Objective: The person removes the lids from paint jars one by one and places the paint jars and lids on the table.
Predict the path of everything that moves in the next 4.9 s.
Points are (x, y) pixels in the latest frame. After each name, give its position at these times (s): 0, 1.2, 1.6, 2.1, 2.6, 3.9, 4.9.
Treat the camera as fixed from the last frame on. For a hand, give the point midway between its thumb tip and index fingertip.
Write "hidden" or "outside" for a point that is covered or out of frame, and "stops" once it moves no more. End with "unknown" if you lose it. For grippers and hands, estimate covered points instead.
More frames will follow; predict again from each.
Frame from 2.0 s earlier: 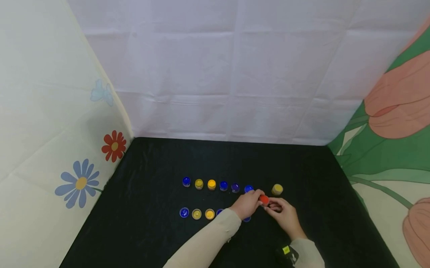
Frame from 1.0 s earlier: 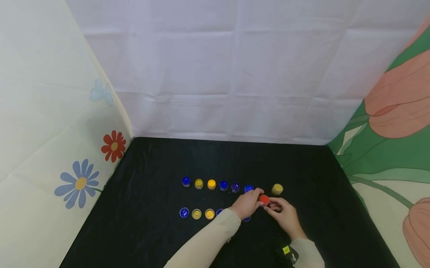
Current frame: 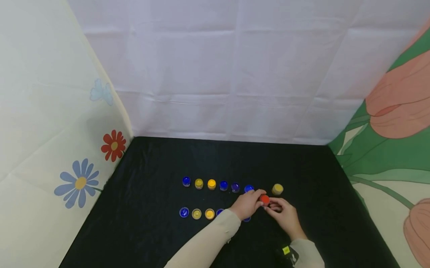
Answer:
red paint jar: (264, 204) (264, 203) (265, 204) (265, 204) (264, 202) (263, 192) (263, 191)
red jar lid: (265, 199) (265, 198) (265, 199) (266, 199) (263, 198) (264, 223) (264, 224)
left hand: (274, 199) (274, 198) (276, 200) (275, 200) (276, 199) (273, 221) (273, 223)

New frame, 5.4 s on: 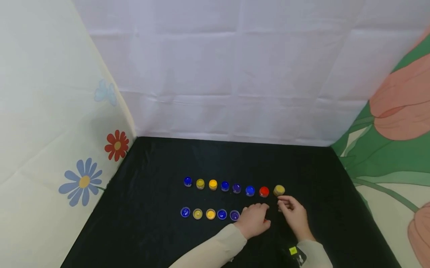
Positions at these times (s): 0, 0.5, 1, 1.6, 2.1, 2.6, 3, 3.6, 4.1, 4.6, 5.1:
olive-yellow paint jar: (278, 193) (278, 193) (279, 193) (280, 193) (280, 196) (278, 202) stops
olive-yellow jar lid: (280, 189) (280, 189) (280, 189) (280, 189) (281, 193) (278, 198) stops
left hand: (279, 215) (286, 205) (289, 200) (290, 199) (290, 201) (284, 203) stops
right hand: (288, 200) (297, 197) (296, 198) (296, 198) (296, 199) (294, 199) (292, 199) stops

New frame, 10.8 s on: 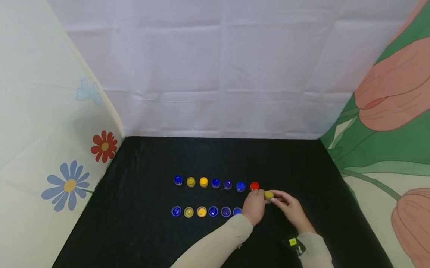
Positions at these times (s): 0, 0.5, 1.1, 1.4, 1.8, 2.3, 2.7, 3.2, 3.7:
olive-yellow paint jar: (268, 199) (268, 198) (268, 198) (269, 197) (269, 197) (271, 195) (271, 192) stops
olive-yellow jar lid: (269, 194) (269, 194) (270, 194) (271, 194) (275, 192) (281, 205) (275, 214) (274, 217) (273, 217)
right hand: (280, 194) (280, 194) (281, 194) (283, 194) (286, 193) (292, 205) (284, 214) (281, 219) (281, 219)

